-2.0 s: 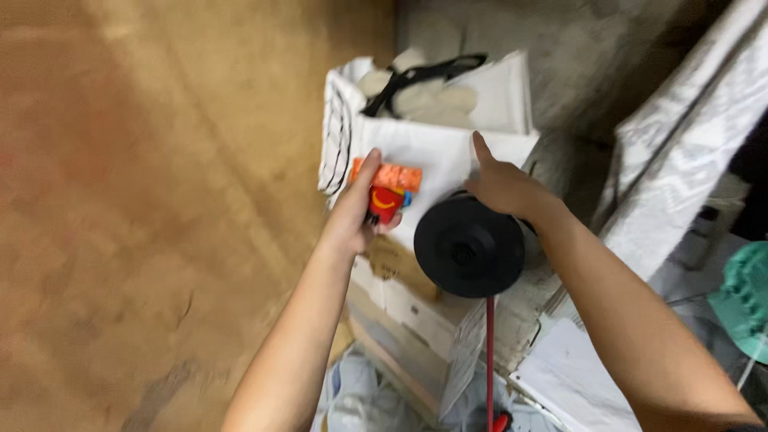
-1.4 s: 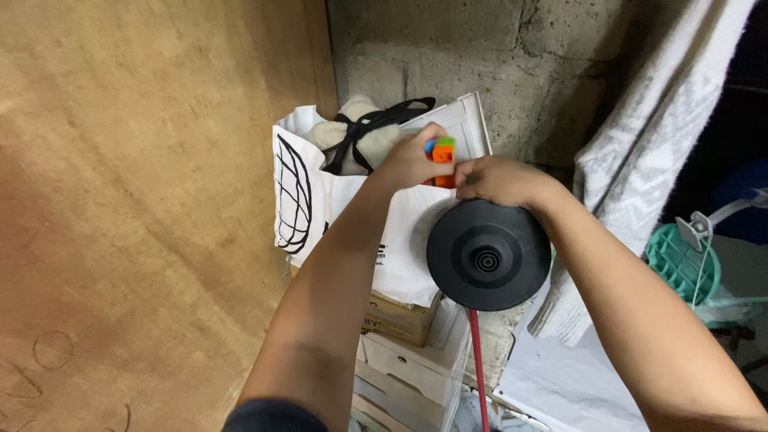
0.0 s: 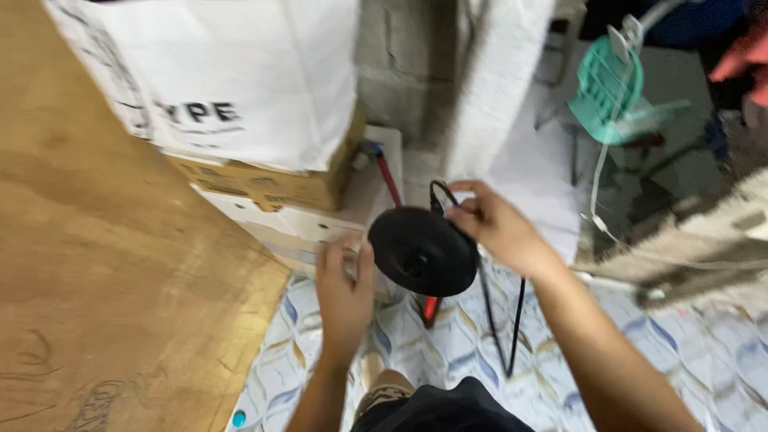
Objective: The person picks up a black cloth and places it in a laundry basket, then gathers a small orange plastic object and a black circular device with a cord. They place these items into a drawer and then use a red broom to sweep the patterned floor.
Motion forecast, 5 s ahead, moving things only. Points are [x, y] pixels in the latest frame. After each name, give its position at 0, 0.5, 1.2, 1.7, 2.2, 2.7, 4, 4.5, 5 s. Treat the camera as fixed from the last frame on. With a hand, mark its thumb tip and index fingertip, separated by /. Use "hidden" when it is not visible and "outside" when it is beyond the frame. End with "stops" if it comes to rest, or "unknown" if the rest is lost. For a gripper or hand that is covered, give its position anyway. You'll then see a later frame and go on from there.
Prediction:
round black kettle base with cord: [422, 251] [465, 304] [471, 244] [450, 204] [481, 224] [527, 281] outside outside outside
left hand: [368, 248]/[358, 238] [438, 301]/[465, 305] [436, 235]/[450, 228] [416, 175]/[427, 177] [454, 185]/[467, 196] [517, 254]/[517, 245] outside outside outside
right hand: [448, 213]/[446, 188] [495, 347]/[498, 311] [500, 335]/[504, 326] [450, 331]/[456, 333] [426, 324]/[423, 322] outside outside outside outside

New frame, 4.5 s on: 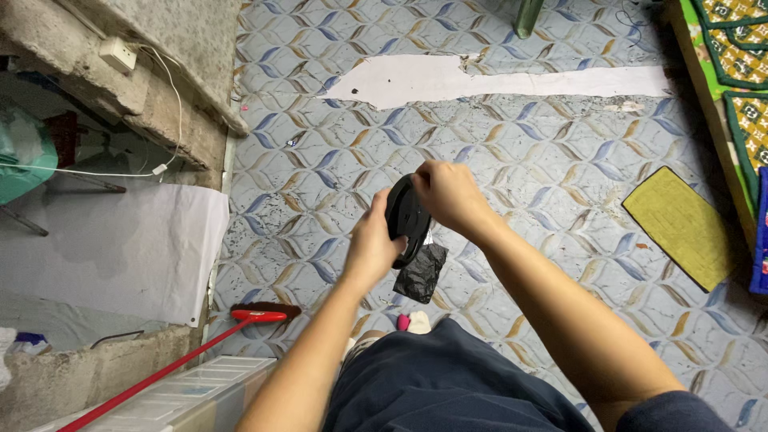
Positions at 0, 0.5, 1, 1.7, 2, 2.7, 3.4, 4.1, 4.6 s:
round black kettle base with cord: [407, 220] [415, 193] [410, 175] [406, 205] [425, 221] [433, 218] [436, 222] [439, 219] [457, 223]
left hand: [405, 238]/[386, 187] [389, 201]/[391, 190] [373, 182]/[366, 173] [372, 196]/[371, 180] [402, 209]/[398, 189] [411, 218]/[404, 195] [422, 222]/[411, 201] [420, 224]/[419, 204] [440, 240]/[428, 216]
right hand: [415, 177]/[420, 179] [411, 229]/[398, 201] [456, 255]/[432, 274] [499, 230]/[518, 230] [484, 199]/[492, 209] [476, 188]/[490, 176] [449, 190]/[445, 196] [433, 198]/[453, 188] [438, 207]/[462, 201]

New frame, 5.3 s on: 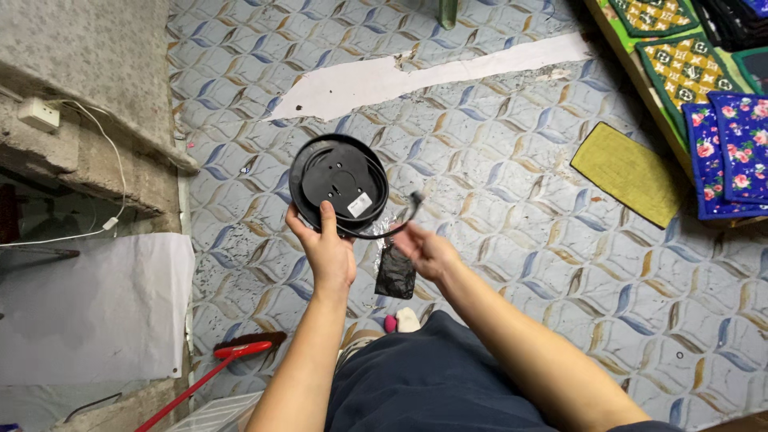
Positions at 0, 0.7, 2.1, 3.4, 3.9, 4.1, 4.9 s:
round black kettle base with cord: [340, 182] [361, 202] [220, 356] outside outside outside outside
left hand: [325, 205]/[300, 197] [341, 219]/[323, 203] [202, 380]/[210, 395] outside outside outside outside
right hand: [413, 220]/[404, 224] [406, 191]/[402, 170] [248, 409]/[212, 398] outside outside outside outside

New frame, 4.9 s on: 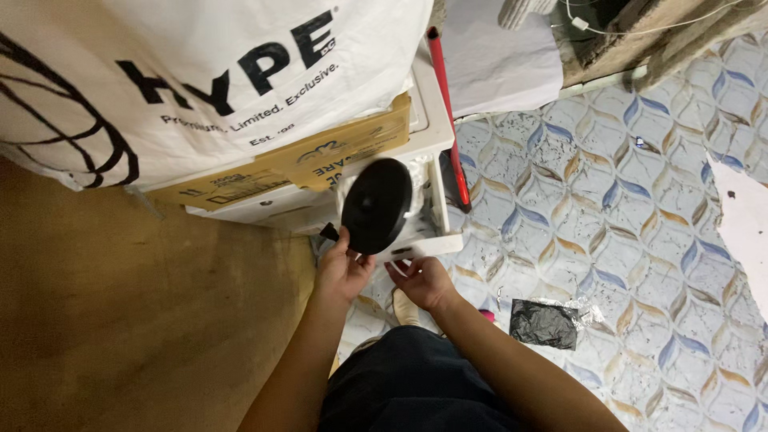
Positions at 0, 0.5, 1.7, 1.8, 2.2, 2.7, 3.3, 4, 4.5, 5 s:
round black kettle base with cord: [376, 206] [326, 238] [289, 293] [285, 299] [271, 284] [263, 239] [286, 229] [274, 232] hidden hidden
small white plastic drawer: [402, 234] [391, 172] stops
small white plastic drawer: [265, 204] [265, 204] [265, 204] [268, 205] [276, 249] [278, 252] [278, 252] [287, 249] [281, 200] [266, 203]
left hand: [340, 229]/[355, 228] [300, 261]/[316, 255] [257, 328]/[268, 318] [253, 335]/[263, 324] [241, 316]/[250, 313] [224, 274]/[232, 262] [256, 231]/[245, 232] [269, 275]/[220, 299] [251, 216]/[257, 210] [373, 210]/[376, 186]
right hand: [410, 272]/[403, 257] [399, 199]/[389, 178] [314, 215]/[316, 205] [312, 211]/[311, 204] [309, 278]/[302, 266] [349, 274]/[344, 273] [322, 258]/[311, 235] [356, 221]/[370, 207] [426, 179]/[425, 177] [399, 170]/[402, 174]

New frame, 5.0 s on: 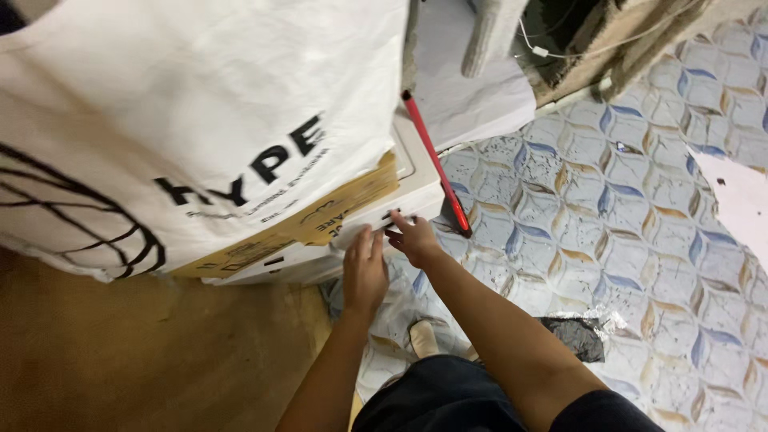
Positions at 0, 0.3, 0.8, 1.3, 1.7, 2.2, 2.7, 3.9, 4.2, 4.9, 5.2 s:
left hand: [377, 256]/[376, 232] [332, 264]/[327, 263] [340, 263]/[331, 255] [305, 249]/[327, 253] [305, 247]/[316, 252] [308, 246]/[317, 243] [319, 243]/[321, 238] [506, 240]/[503, 255] [542, 258]/[534, 269] [548, 249]/[547, 244] [552, 279]/[553, 276]
right hand: [395, 213]/[399, 215] [394, 213]/[391, 214] [394, 213]/[387, 218] [380, 240]/[390, 228] [380, 232]/[389, 227] [380, 239]/[388, 226] [382, 211]/[382, 213] [555, 254]/[551, 247] [631, 283]/[624, 279] [615, 299]/[601, 296] [567, 357]/[561, 351]

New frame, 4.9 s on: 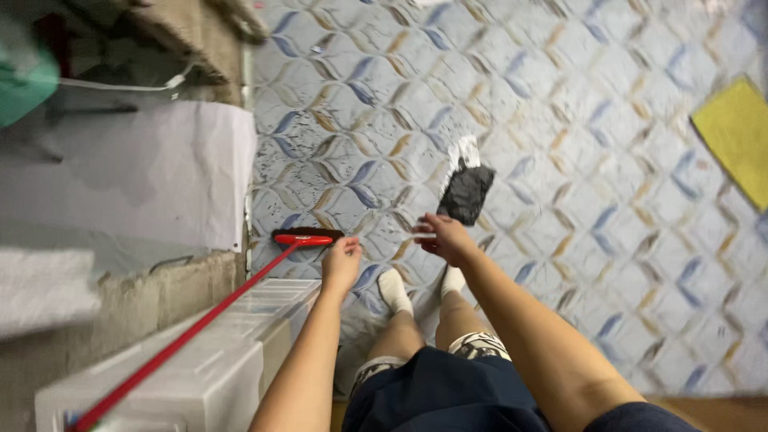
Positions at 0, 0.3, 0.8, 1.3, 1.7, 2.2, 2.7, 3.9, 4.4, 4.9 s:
small pink sponge: [451, 253] [451, 253] [451, 253] [451, 257] [449, 224] [451, 208] [391, 192] hidden [202, 337] outside
left hand: [359, 247]/[355, 241] [395, 237]/[394, 232] [433, 254]/[433, 251] [430, 243]/[430, 239] [444, 223]/[440, 221] [437, 214]/[440, 211] [380, 208]/[379, 203] [261, 224]/[275, 215] [189, 336]/[203, 312] [251, 349]/[261, 336]
right hand: [428, 216]/[421, 222] [469, 252]/[463, 250] [464, 272]/[464, 270] [448, 263]/[457, 259] [447, 231]/[447, 228] [458, 211]/[458, 211] [383, 183]/[378, 182] [276, 222]/[273, 214] [206, 337]/[199, 322] outside/[151, 399]

